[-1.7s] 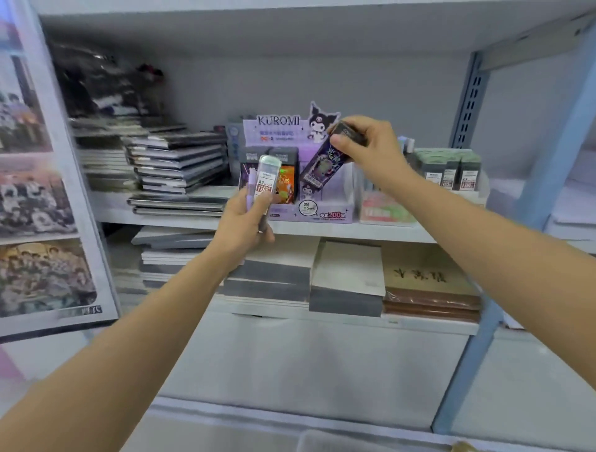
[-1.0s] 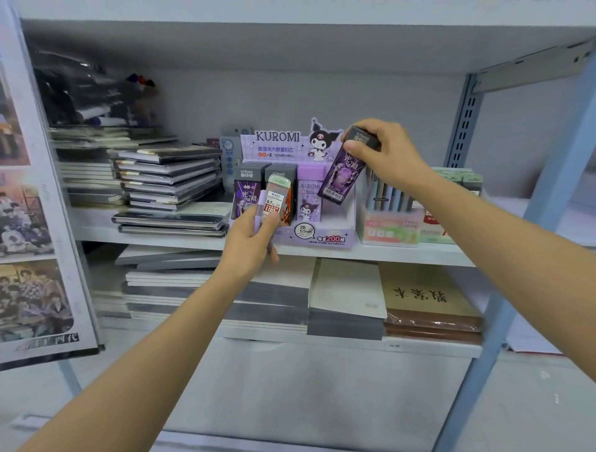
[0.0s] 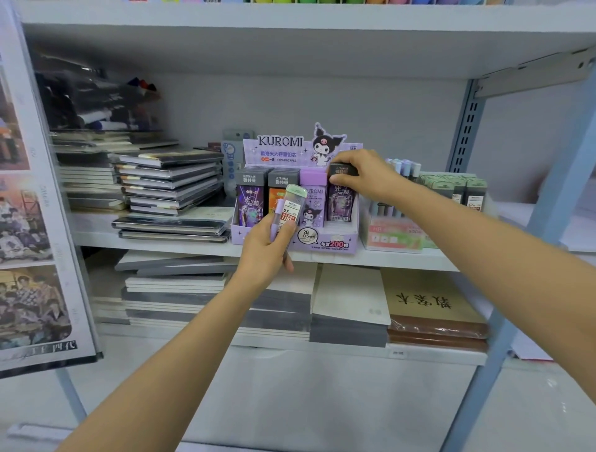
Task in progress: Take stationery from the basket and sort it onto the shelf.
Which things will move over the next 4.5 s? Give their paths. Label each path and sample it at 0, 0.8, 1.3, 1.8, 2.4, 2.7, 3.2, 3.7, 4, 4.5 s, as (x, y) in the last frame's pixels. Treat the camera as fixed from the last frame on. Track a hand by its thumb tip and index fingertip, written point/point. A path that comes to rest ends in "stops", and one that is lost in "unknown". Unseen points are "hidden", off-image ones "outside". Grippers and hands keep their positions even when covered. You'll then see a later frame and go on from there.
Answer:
green-capped lead refill case: (292, 209) (293, 211) (310, 208) (459, 172) (475, 191) (463, 206) (459, 206) stops
purple mechanical pencil: (277, 220) (277, 221) (290, 215) (382, 201) (424, 219) (424, 229) (422, 236) (447, 158) (408, 184) (395, 186)
left hand: (291, 219)/(290, 231) (294, 221)/(297, 231) (314, 214)/(316, 222) (384, 205)/(395, 223) (425, 217)/(438, 223) (432, 233)/(442, 227) (422, 233)/(437, 228) (371, 227)/(377, 191) (365, 230)/(379, 193) (362, 231)/(380, 195)
right hand: (331, 178)/(330, 171) (341, 177)/(341, 167) (320, 179)/(319, 170) (475, 151)/(467, 155) (482, 173)/(478, 176) (463, 194)/(473, 178) (450, 197)/(437, 185) (477, 128)/(476, 128) (416, 157)/(418, 159) (399, 154)/(397, 154)

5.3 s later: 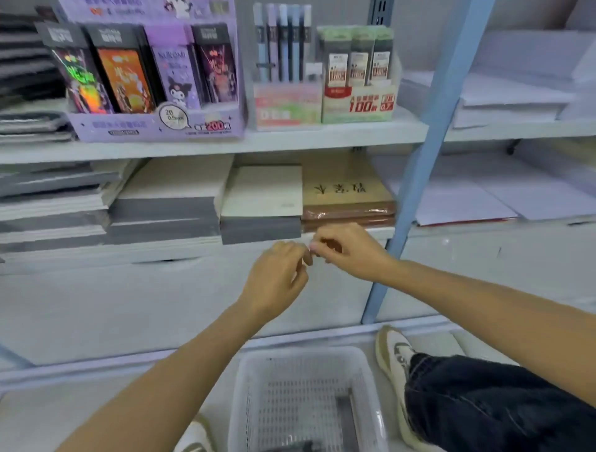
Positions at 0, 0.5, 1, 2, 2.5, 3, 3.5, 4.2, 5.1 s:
pale pink mechanical pencil: hidden (334, 431) (334, 431) (334, 431) (310, 371) (281, 270) (279, 256) outside (282, 10)
gray mechanical pencil: hidden (309, 448) outside (315, 447) (281, 371) (239, 271) (237, 214) (214, 92) (237, 74)
gray mechanical pencil: hidden (307, 443) outside (312, 444) (278, 370) (231, 272) (228, 214) (203, 91) (225, 77)
white plastic basket: (305, 410) (306, 407) (309, 425) (300, 408) (301, 419) (301, 419) (301, 419) hidden hidden
left hand: (299, 266)/(307, 263) (299, 445)/(299, 437) outside outside (295, 388)/(293, 393) (267, 268)/(273, 263) (278, 229)/(270, 226) (220, 63)/(242, 87) (243, 55)/(266, 64)
right hand: (312, 241)/(315, 252) (341, 370)/(338, 344) (353, 366)/(342, 349) (351, 360)/(341, 347) (336, 335)/(331, 327) (304, 268)/(299, 269) (286, 202)/(277, 203) outside outside

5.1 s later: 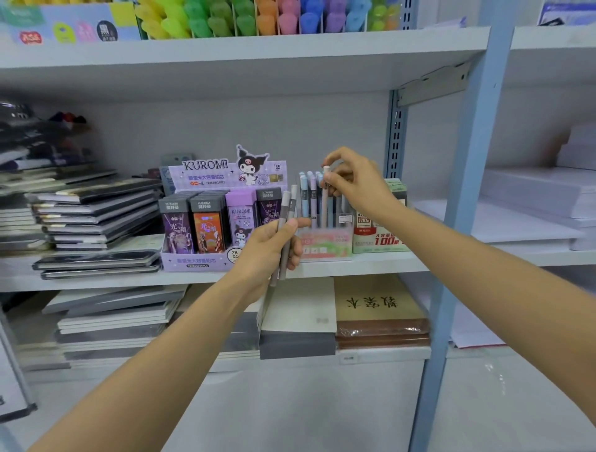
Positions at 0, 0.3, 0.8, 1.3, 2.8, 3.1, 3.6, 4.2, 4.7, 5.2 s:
gray mechanical pencil: (289, 231) (291, 223) (313, 239) (349, 181) hidden (332, 199) stops
gray mechanical pencil: (280, 233) (283, 228) (303, 239) (297, 223) (321, 224) (361, 167) (348, 193) (343, 199) stops
left hand: (294, 220)/(310, 222) (298, 218)/(314, 219) (319, 225)/(337, 232) (303, 219)/(308, 227) (327, 216)/(322, 213) (328, 228)/(322, 199) (323, 251)/(325, 206) (325, 283)/(330, 260) outside outside
right hand: (326, 173)/(324, 167) (320, 184)/(319, 176) (325, 200)/(318, 200) (378, 153)/(368, 148) (330, 191)/(328, 189) (384, 144)/(374, 140) (349, 180)/(341, 175) (359, 251)/(355, 256) outside outside

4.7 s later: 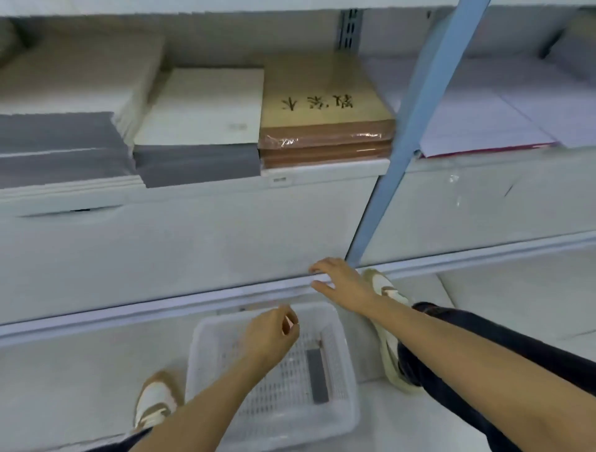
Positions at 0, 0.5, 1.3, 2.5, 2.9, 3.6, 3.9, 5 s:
pale pink mechanical pencil: (327, 368) (327, 368) hidden (298, 341) (278, 282) hidden hidden outside
green-capped lead refill case: (317, 373) (317, 373) (315, 344) (286, 333) (257, 281) outside outside outside
white plastic basket: (273, 377) (282, 337) (280, 347) (268, 377) (268, 377) (268, 377) hidden hidden
left hand: (297, 322)/(295, 319) (318, 374)/(310, 350) (323, 350)/(313, 347) (302, 339)/(297, 340) (283, 275)/(277, 279) outside outside outside
right hand: (311, 279)/(309, 269) (325, 308)/(318, 299) (324, 307)/(327, 318) (309, 296)/(312, 291) (276, 263)/(278, 261) unknown

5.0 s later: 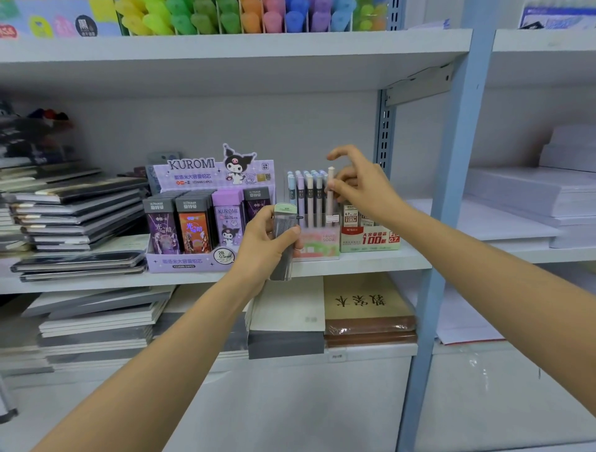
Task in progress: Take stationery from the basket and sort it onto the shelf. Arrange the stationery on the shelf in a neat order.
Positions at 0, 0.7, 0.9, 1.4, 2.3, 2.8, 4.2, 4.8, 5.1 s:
green-capped lead refill case: (283, 241) (316, 222) (338, 212) (396, 171) (388, 177) (386, 201) (386, 206) stops
left hand: (297, 227)/(293, 212) (316, 220)/(328, 234) (328, 221)/(337, 237) (334, 247)/(327, 201) (333, 253)/(327, 203) (334, 253)/(328, 204) (192, 217)/(182, 179) (213, 218)/(199, 188) (217, 225)/(198, 185)
right hand: (328, 181)/(328, 168) (329, 198)/(324, 194) (344, 193)/(338, 194) (413, 152)/(408, 137) (400, 159)/(392, 147) (372, 195)/(362, 182) (228, 209)/(223, 170) (233, 207)/(231, 173) (243, 206)/(245, 181)

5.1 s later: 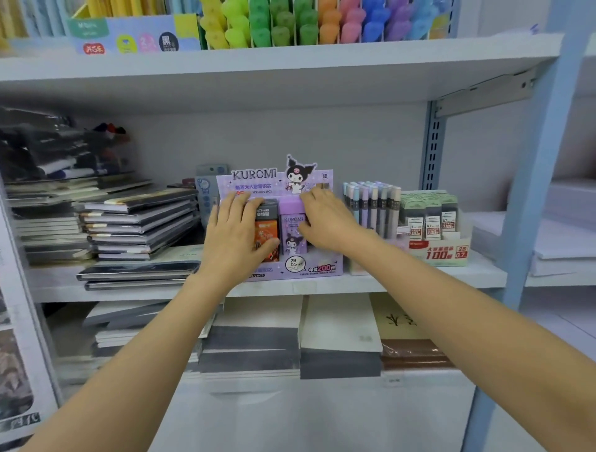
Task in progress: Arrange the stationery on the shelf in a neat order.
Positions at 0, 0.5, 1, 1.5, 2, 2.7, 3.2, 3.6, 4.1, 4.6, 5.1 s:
left hand: (276, 237)/(256, 196) (338, 266)/(332, 257) (345, 247)/(339, 224) (361, 191)/(360, 172) (408, 223)/(390, 181) (419, 232)/(407, 194) (428, 230)/(418, 199) (427, 230)/(408, 188) (405, 234)/(385, 193) (408, 235)/(387, 194) (425, 237)/(421, 197)
right hand: (302, 218)/(301, 192) (366, 242)/(363, 225) (385, 213)/(380, 186) (374, 194)/(371, 165) (418, 188)/(413, 168) (440, 246)/(432, 237) (437, 209)/(431, 192) (428, 207)/(420, 188) (403, 213)/(395, 194) (412, 215)/(399, 188) (450, 220)/(450, 193)

